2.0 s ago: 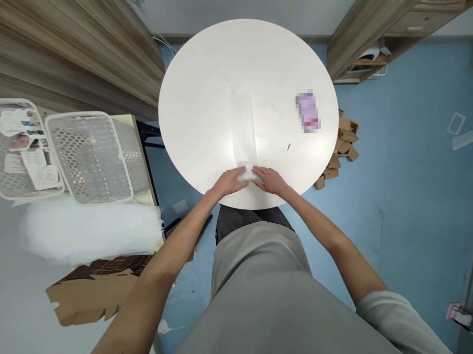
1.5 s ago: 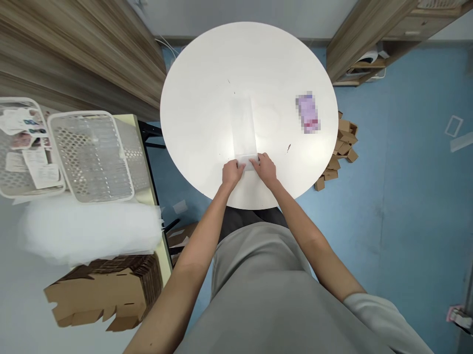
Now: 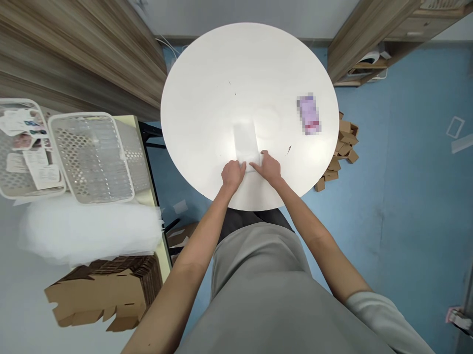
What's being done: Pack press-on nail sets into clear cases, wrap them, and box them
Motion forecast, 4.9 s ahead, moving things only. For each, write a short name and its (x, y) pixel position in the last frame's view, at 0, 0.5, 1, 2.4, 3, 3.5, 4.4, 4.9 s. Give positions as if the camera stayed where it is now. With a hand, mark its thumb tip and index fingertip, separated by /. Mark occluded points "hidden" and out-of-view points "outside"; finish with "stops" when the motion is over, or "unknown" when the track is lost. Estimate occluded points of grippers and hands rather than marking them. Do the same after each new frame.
white foam-wrapped nail case: (247, 151) (249, 156) (250, 155) (244, 156) (191, 146) (187, 133) stops
brown cardboard mailer box: (95, 299) (95, 299) (95, 299) (95, 299) (95, 299) (95, 299) (95, 299) (109, 289)
left hand: (244, 162)/(242, 166) (245, 176)/(251, 161) (246, 167)/(245, 167) unknown
right hand: (250, 160)/(259, 154) (253, 175)/(250, 159) (252, 166)/(255, 163) (243, 159)/(244, 162) (191, 147)/(199, 144) (189, 135)/(193, 132) (196, 210)/(200, 210) (191, 242)/(197, 238)

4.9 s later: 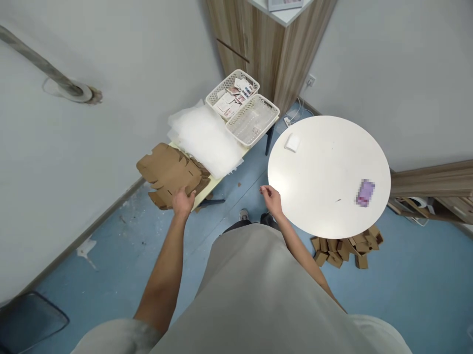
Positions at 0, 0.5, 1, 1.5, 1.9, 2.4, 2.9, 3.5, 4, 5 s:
brown cardboard mailer box: (169, 174) (171, 172) (167, 171) (148, 157) (258, 154) (307, 179) (308, 183) (309, 186) (307, 187) (306, 188)
left hand: (193, 191)/(189, 185) (190, 191)/(189, 188) (182, 191)/(186, 188) (146, 185)/(146, 170) (244, 191)/(259, 179) (295, 199)/(315, 199) (302, 204)/(306, 205) (308, 191)/(309, 181) (303, 192)/(306, 183) (303, 193)/(304, 184)
right hand: (263, 187)/(260, 190) (253, 209)/(252, 210) (243, 210)/(243, 211) (241, 207)/(239, 209) (279, 210)/(274, 210) (340, 200)/(331, 199) (337, 205)/(332, 203) (312, 189)/(319, 185) (308, 192)/(316, 187) (308, 192)/(315, 187)

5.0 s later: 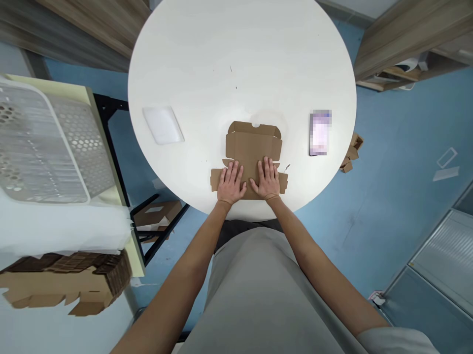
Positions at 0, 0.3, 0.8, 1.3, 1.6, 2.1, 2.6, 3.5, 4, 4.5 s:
brown cardboard mailer box: (251, 161) (253, 160) (256, 156) (257, 156) (256, 157) (252, 161) (250, 164) (249, 168) (247, 168) (246, 171)
right hand: (250, 178)/(258, 161) (251, 178)/(259, 161) (253, 178)/(261, 161) (254, 178)/(262, 160) (254, 178)/(261, 160) (253, 177)/(259, 160) (259, 172)/(273, 152) (267, 166)/(276, 148) (260, 173)/(261, 159) (257, 174)/(262, 157)

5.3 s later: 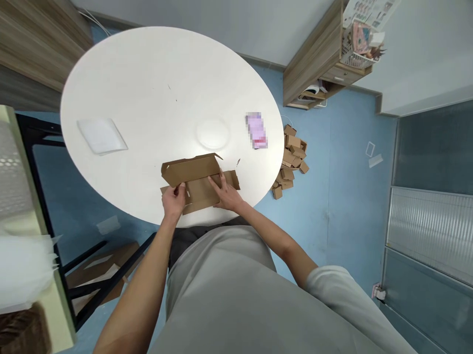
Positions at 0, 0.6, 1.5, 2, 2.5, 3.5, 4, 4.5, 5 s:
white foam-wrapped nail case: (102, 136) (102, 136) (102, 136) (102, 136) (102, 136) (102, 136) (102, 136) (141, 165) (186, 197)
brown cardboard mailer box: (198, 182) (201, 168) (203, 158) (206, 161) (210, 164) (209, 172) (205, 174) (204, 169) (204, 169)
left hand: (182, 185)/(185, 188) (185, 178)/(175, 171) (195, 178)/(191, 176) (194, 177)/(194, 174) (196, 180)/(194, 172) (187, 182)/(184, 176) (130, 140)/(100, 131) unknown
right hand: (214, 205)/(207, 177) (212, 189)/(214, 167) (215, 184)/(217, 157) (223, 177)/(226, 159) (234, 177)/(235, 174) (227, 179)/(231, 181) (228, 185)/(231, 190) (213, 182)/(216, 186) (199, 190)/(202, 194)

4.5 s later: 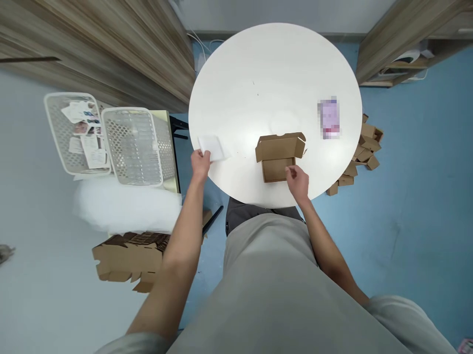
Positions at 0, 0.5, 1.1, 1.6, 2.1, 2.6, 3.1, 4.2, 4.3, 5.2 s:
white foam-wrapped nail case: (233, 148) (266, 177) (293, 174) (281, 166) (280, 163) (285, 172) (285, 172) hidden hidden hidden
brown cardboard mailer box: (279, 158) (279, 158) (279, 158) (279, 158) (281, 151) (285, 158) (288, 173) (286, 183) stops
right hand: (286, 167)/(284, 171) (277, 172)/(275, 176) (289, 170)/(285, 171) (280, 169)/(281, 163) (279, 164)/(279, 161) (298, 148)/(301, 145) (299, 163)/(297, 151) (295, 193)/(295, 183) (296, 190)/(295, 183) (296, 186)/(295, 186)

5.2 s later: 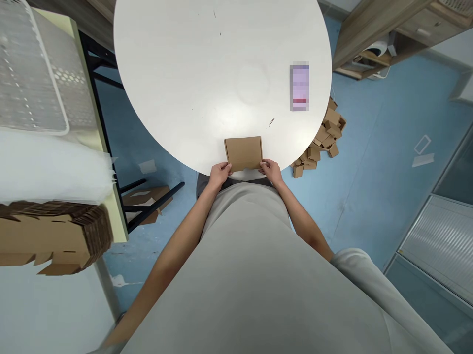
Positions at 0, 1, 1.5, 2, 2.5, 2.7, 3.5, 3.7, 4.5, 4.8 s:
brown cardboard mailer box: (244, 153) (245, 145) (245, 136) (245, 141) (262, 173) (279, 189) (334, 188) (352, 177) (347, 162) hidden
left hand: (234, 162)/(233, 166) (229, 145)/(226, 150) (229, 129)/(223, 123) (229, 136)/(228, 133) (246, 175)/(243, 171) (264, 190)/(260, 184) (322, 187)/(320, 180) (335, 179)/(332, 170) (321, 176)/(319, 175) (289, 187)/(286, 187)
right hand: (259, 160)/(259, 161) (261, 146)/(264, 152) (262, 130)/(266, 141) (260, 139)/(261, 134) (277, 179)/(275, 169) (292, 198)/(292, 189) (344, 195)/(337, 194) (358, 188)/(352, 185) (341, 174)/(333, 171) (306, 178)/(300, 172)

